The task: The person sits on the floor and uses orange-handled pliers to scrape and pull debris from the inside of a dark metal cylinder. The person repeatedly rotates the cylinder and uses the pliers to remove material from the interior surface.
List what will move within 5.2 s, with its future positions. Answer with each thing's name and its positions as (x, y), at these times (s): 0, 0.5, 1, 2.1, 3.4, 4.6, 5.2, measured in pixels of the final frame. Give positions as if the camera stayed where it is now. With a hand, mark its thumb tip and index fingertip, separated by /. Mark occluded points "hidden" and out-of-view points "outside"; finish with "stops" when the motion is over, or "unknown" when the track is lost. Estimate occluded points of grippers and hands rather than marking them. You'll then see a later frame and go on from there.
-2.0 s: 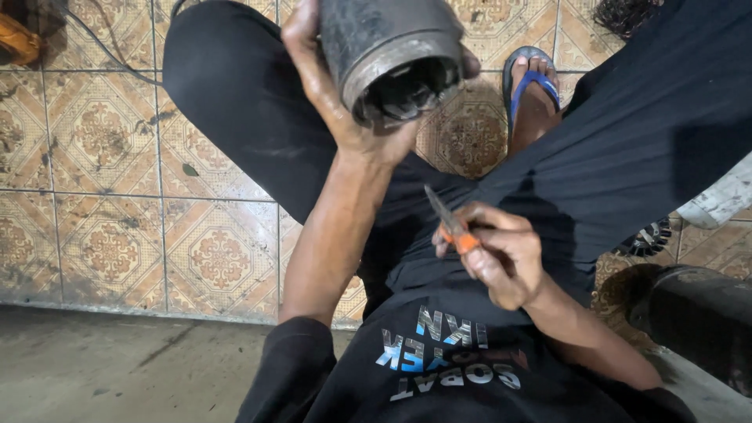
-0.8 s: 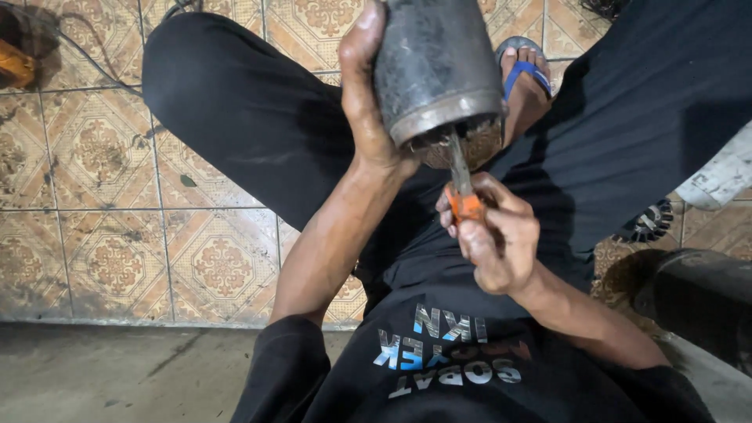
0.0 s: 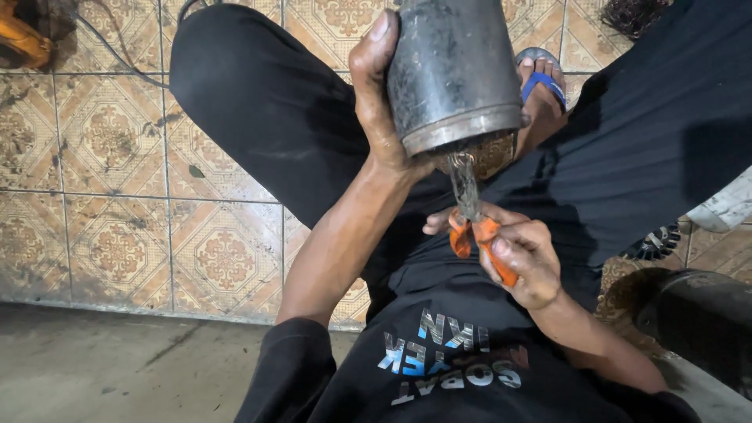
dark metal cylinder: (454, 73) (446, 74) (473, 72) (499, 112) (430, 69) (485, 76) (529, 183)
orange-handled pliers: (474, 223) (488, 226) (513, 188) (537, 205) (500, 112) (539, 131) (604, 237)
left hand: (379, 24)/(423, 43) (367, 30)/(410, 24) (425, 60)/(377, 15) (553, 168)/(412, 102) (353, 20)/(397, 10) (420, 37)/(403, 1) (479, 191)/(513, 106)
right hand: (494, 242)/(467, 246) (523, 244)/(516, 277) (545, 210)/(514, 217) (552, 214)/(547, 244) (516, 125)/(524, 173) (557, 145)/(526, 154) (592, 214)/(586, 233)

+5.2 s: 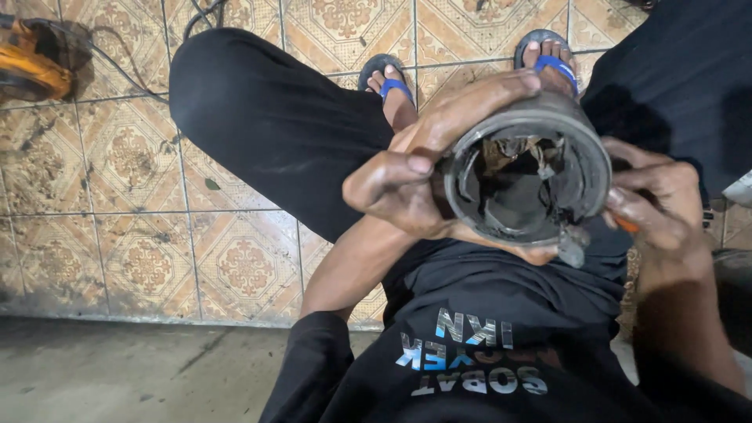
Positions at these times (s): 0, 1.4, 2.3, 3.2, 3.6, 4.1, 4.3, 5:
dark metal cylinder: (526, 170) (480, 114) (437, 68) (419, 61) (418, 65) (417, 74) (422, 73) (472, 164)
orange-handled pliers: (620, 220) (553, 193) (500, 246) (500, 246) (500, 246) (505, 250) (505, 248) (507, 254)
left hand: (475, 183)/(504, 91) (461, 127)/(383, 61) (361, 38)/(378, 7) (340, 20)/(403, 1) (341, 27)/(391, 9) (344, 40)/(377, 16) (356, 41)/(383, 17) (407, 177)/(436, 122)
right hand: (604, 197)/(600, 216) (554, 205)/(543, 218) unknown

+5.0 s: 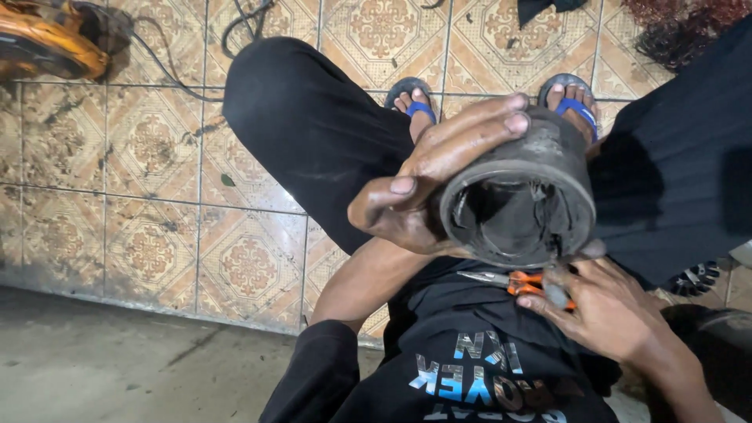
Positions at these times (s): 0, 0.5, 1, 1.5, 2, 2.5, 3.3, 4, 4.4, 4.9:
dark metal cylinder: (521, 190) (526, 193) (474, 133) (477, 101) (472, 107) (475, 124) (485, 137) (487, 135) (488, 131) (491, 116)
orange-handled pliers: (521, 283) (522, 284) (619, 268) (588, 237) (556, 195) (571, 221) (560, 243) (545, 247) (562, 235) (565, 198)
left hand: (454, 195)/(489, 146) (526, 222)/(422, 208) (409, 139)/(407, 69) (414, 65)/(461, 42) (416, 70)/(457, 58) (408, 88)/(440, 80) (432, 94)/(461, 104) (438, 90)/(457, 97) (442, 84)/(462, 92) (442, 76)/(456, 78)
right hand: (526, 307)/(549, 286) (523, 303)/(527, 285) (645, 278)/(607, 286) (578, 254)/(561, 249) (589, 220)/(573, 249) (582, 246)/(570, 258) (565, 262)/(541, 240) (560, 268)/(538, 276) (559, 255)/(549, 243) (550, 213)/(589, 208)

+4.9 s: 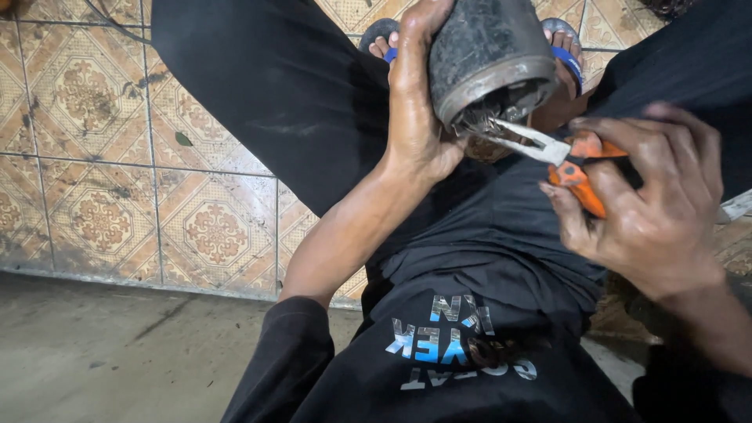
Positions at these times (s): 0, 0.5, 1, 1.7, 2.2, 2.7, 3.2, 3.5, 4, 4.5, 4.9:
dark metal cylinder: (491, 61) (508, 44) (510, 20) (505, 14) (486, 20) (470, 16) (503, 4) (488, 2) (470, 10) (475, 20) (488, 3)
orange-handled pliers: (566, 159) (561, 158) (557, 143) (546, 121) (550, 106) (530, 112) (536, 118) (539, 101) (530, 101) (530, 114) (536, 118)
left hand: (434, 8)/(450, 12) outside outside outside outside outside outside outside outside outside outside
right hand: (548, 176)/(589, 170) (559, 180)/(574, 168) (554, 157)/(553, 158) (569, 122)/(545, 154) (541, 125)/(539, 116) (514, 130)/(520, 144) (565, 119)/(561, 163) (534, 113)/(516, 139) (516, 123)/(527, 106) (520, 131)/(508, 143) (561, 109)/(557, 160)

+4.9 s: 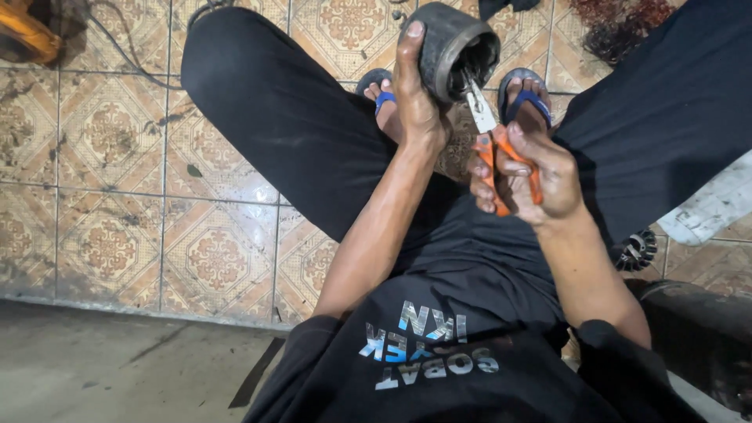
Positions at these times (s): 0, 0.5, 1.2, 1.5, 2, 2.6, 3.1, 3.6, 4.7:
dark metal cylinder: (452, 52) (441, 52) (454, 49) (459, 47) (455, 62) (463, 73) (471, 82) (478, 75) (460, 73)
orange-handled pliers: (493, 135) (489, 119) (489, 131) (490, 125) (500, 131) (515, 139) (522, 144) (510, 149) (548, 103)
left hand: (413, 37)/(433, 23) (403, 32)/(417, 27) (412, 38)/(416, 17) (416, 31)/(434, 20) (417, 43)/(440, 35) (426, 46)/(439, 44) (440, 52)/(459, 48) (446, 46)/(463, 42) (445, 67)/(404, 55)
right hand: (512, 128)/(514, 169) (485, 128)/(472, 155) (498, 137)/(501, 174) (510, 116)/(504, 155) (496, 146)/(510, 159) (506, 164)/(534, 152) (524, 171)/(536, 161) (511, 164)/(500, 178) (538, 124)/(522, 122)

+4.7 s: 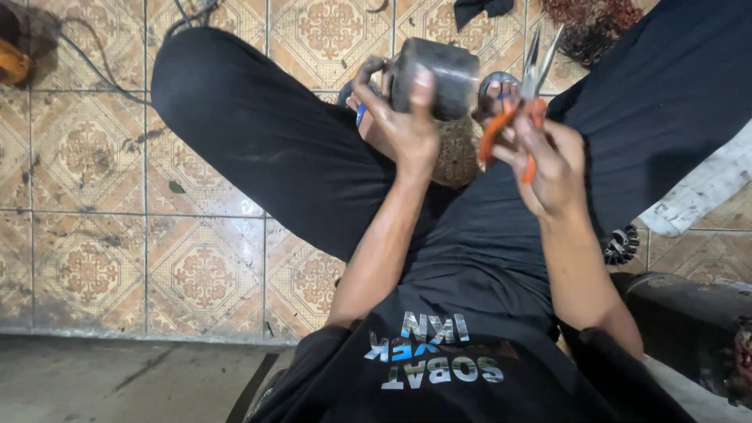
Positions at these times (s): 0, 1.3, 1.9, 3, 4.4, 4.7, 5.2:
dark metal cylinder: (436, 80) (434, 71) (436, 63) (435, 72) (435, 83) (504, 168) (522, 189)
orange-handled pliers: (524, 106) (556, 91) (469, 120) (465, 134) (459, 139) (500, 169) (519, 182)
left hand: (420, 75)/(380, 64) (398, 64)/(424, 53) (401, 74)/(411, 61) (411, 43)/(424, 37) (426, 89)/(397, 28) (538, 241)/(478, 106) (562, 256)/(511, 112)
right hand: (515, 127)/(500, 125) (584, 97)/(537, 91) (497, 108)/(459, 129) (471, 151)/(462, 153) (480, 142)/(474, 168) (495, 158)/(502, 176) (498, 166)/(504, 182)

